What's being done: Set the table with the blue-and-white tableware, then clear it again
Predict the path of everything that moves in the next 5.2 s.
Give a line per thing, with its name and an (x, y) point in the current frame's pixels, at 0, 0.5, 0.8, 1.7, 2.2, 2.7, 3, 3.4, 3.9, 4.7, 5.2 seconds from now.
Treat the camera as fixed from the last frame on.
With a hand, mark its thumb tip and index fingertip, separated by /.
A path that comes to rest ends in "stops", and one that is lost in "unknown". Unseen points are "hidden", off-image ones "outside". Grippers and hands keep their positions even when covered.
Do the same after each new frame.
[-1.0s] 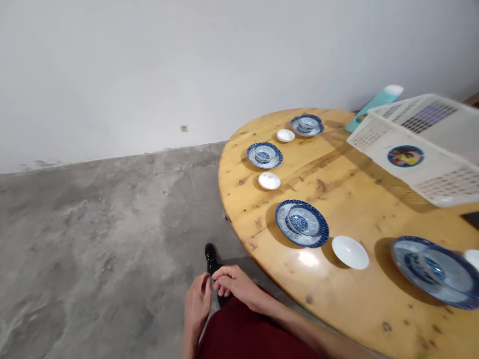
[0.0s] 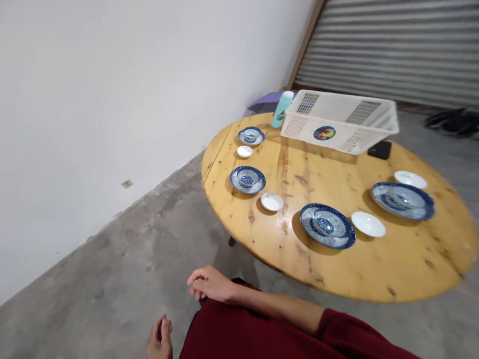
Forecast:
blue-and-white bowl: (251, 135) (251, 135) (251, 135) (251, 135) (251, 135) (256, 130) (257, 134) (249, 169) (252, 177) (253, 176) (250, 172)
left hand: (166, 319)/(168, 318) (172, 247)/(176, 249) (172, 216)/(174, 218) (219, 134)/(220, 139) (243, 123)/(241, 128) (249, 124)/(249, 127) (248, 127)/(248, 128) (243, 151)/(243, 154) (246, 158)/(252, 160) (250, 159)/(253, 161) (251, 159)/(246, 163)
right hand: (196, 289)/(188, 290) (183, 245)/(177, 244) (182, 200)/(177, 198) (214, 158)/(214, 166) (220, 155)/(220, 164) (230, 162)/(229, 168) (244, 162)/(244, 168) (250, 156)/(251, 165) (253, 170)/(251, 175) (258, 173)/(265, 177) (254, 174)/(254, 174)

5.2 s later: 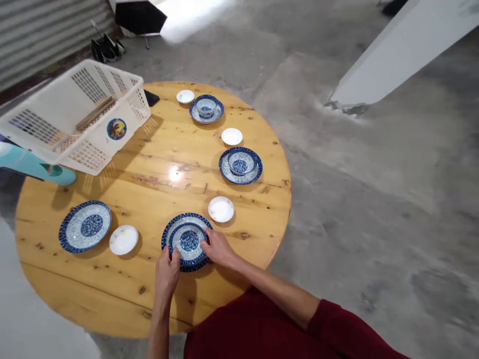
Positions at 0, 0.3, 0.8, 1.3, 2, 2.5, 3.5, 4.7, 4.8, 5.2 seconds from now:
blue-and-white bowl: (188, 241) (202, 254) (239, 309) (280, 298) (358, 240) (298, 176) (248, 157) (245, 163) (250, 163) (283, 173)
blue-and-white bowl: (188, 244) (201, 256) (237, 306) (274, 294) (348, 241) (295, 180) (247, 162) (244, 168) (248, 168) (280, 177)
blue-and-white bowl: (241, 164) (241, 164) (241, 164) (241, 164) (241, 164) (241, 164) (241, 164) (246, 167) (251, 167) (284, 176)
left hand: (177, 247)/(179, 252) (187, 260)/(190, 259) (221, 311)/(225, 307) (265, 296)/(266, 290) (346, 240)/(340, 239) (283, 181)/(276, 180) (243, 164)/(233, 165) (241, 162)/(238, 165) (245, 164)/(241, 165) (277, 175)/(270, 172)
right hand: (203, 240)/(201, 240) (219, 253)/(215, 253) (257, 315)/(257, 320) (303, 304)/(299, 306) (380, 240)/(378, 247) (313, 172)/(317, 178) (258, 148)/(255, 152) (254, 157)/(249, 160) (259, 156)/(253, 160) (293, 165)/(284, 169)

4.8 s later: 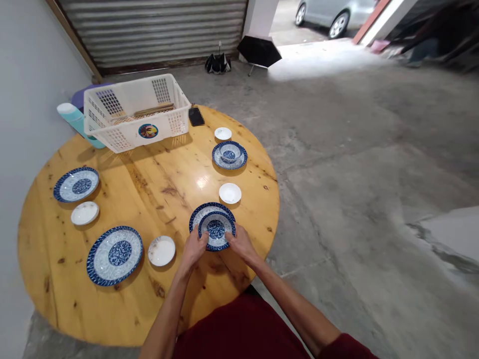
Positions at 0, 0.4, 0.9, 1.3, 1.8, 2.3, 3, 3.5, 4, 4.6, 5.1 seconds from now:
blue-and-white bowl: (217, 230) (233, 268) (317, 270) (364, 258) (325, 190) (278, 153) (238, 142) (234, 147) (233, 150) (233, 151) (246, 145)
blue-and-white bowl: (217, 232) (233, 269) (317, 271) (364, 259) (325, 190) (278, 153) (238, 142) (235, 147) (234, 150) (234, 152) (247, 145)
blue-and-white bowl: (217, 234) (233, 271) (314, 272) (359, 260) (323, 193) (277, 156) (238, 146) (235, 151) (235, 154) (235, 155) (247, 149)
blue-and-white bowl: (230, 154) (230, 154) (230, 154) (230, 154) (230, 154) (230, 154) hidden hidden hidden (236, 157) (248, 151)
left hand: (207, 229)/(208, 226) (221, 266)/(223, 255) (304, 265)/(300, 255) (354, 254)/(345, 245) (316, 185)/(309, 189) (267, 157)/(265, 162) (238, 148)/(240, 150) (235, 152)/(226, 157) (232, 153)/(222, 159) (231, 151)/(228, 156) unknown
right hand: (227, 233)/(223, 230) (243, 271)/(238, 266) (329, 271)/(319, 269) (379, 261)/(363, 258) (331, 189)/(324, 194) (284, 148)/(282, 152) (241, 133)/(240, 139) (237, 139)/(230, 140) (236, 141)/(228, 143) (236, 145)/(229, 148) (250, 138)/(239, 143)

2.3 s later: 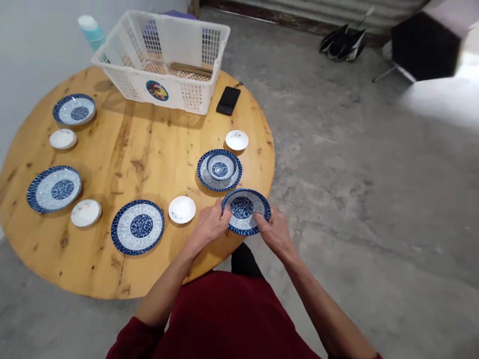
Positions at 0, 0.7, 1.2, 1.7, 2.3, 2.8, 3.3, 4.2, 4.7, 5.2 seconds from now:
blue-and-white bowl: (245, 211) (224, 165) (221, 168) (218, 170) (219, 171) (228, 177) (248, 201) (347, 146) (339, 120) (293, 70)
blue-and-white bowl: (245, 212) (223, 168) (221, 171) (218, 173) (219, 175) (227, 180) (246, 203) (342, 151) (334, 125) (290, 76)
blue-and-white bowl: (245, 213) (225, 167) (222, 170) (219, 173) (220, 174) (229, 180) (247, 203) (343, 151) (334, 125) (289, 77)
blue-and-white bowl: (220, 168) hidden hidden hidden (220, 177) (228, 183) (246, 205) (340, 155) (331, 129) (287, 81)
left hand: (227, 207)/(228, 208) (216, 170)/(218, 174) (214, 171)/(205, 170) (210, 170)/(200, 168) (214, 167)/(213, 169) unknown
right hand: (256, 213)/(253, 215) (236, 155)/(235, 159) (233, 158)/(229, 152) (229, 159)/(225, 154) (229, 163)/(222, 161) (242, 168)/(229, 164) (266, 195)/(244, 182) (365, 143)/(341, 138) (349, 115)/(331, 120) (297, 71)/(283, 76)

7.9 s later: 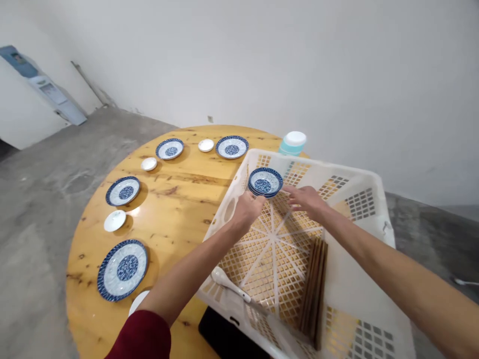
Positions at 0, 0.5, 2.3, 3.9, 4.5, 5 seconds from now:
left hand: (263, 198)/(261, 200) (75, 315)/(94, 295) outside/(4, 289) (99, 146)/(105, 149) (132, 135)/(138, 139) (168, 118)/(172, 124)
right hand: (281, 189)/(285, 194) outside/(264, 353) (25, 277)/(28, 275) (91, 155)/(95, 154) (131, 138)/(135, 138) (144, 139)/(149, 141)

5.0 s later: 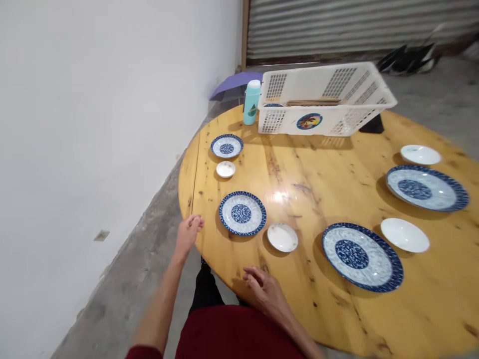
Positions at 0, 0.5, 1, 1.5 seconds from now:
left hand: (200, 217)/(203, 218) (209, 155)/(209, 161) (216, 147)/(216, 149) (211, 144)/(211, 148)
right hand: (248, 275)/(241, 272) (236, 255)/(237, 259) (243, 248)/(243, 253) (254, 231)/(254, 233)

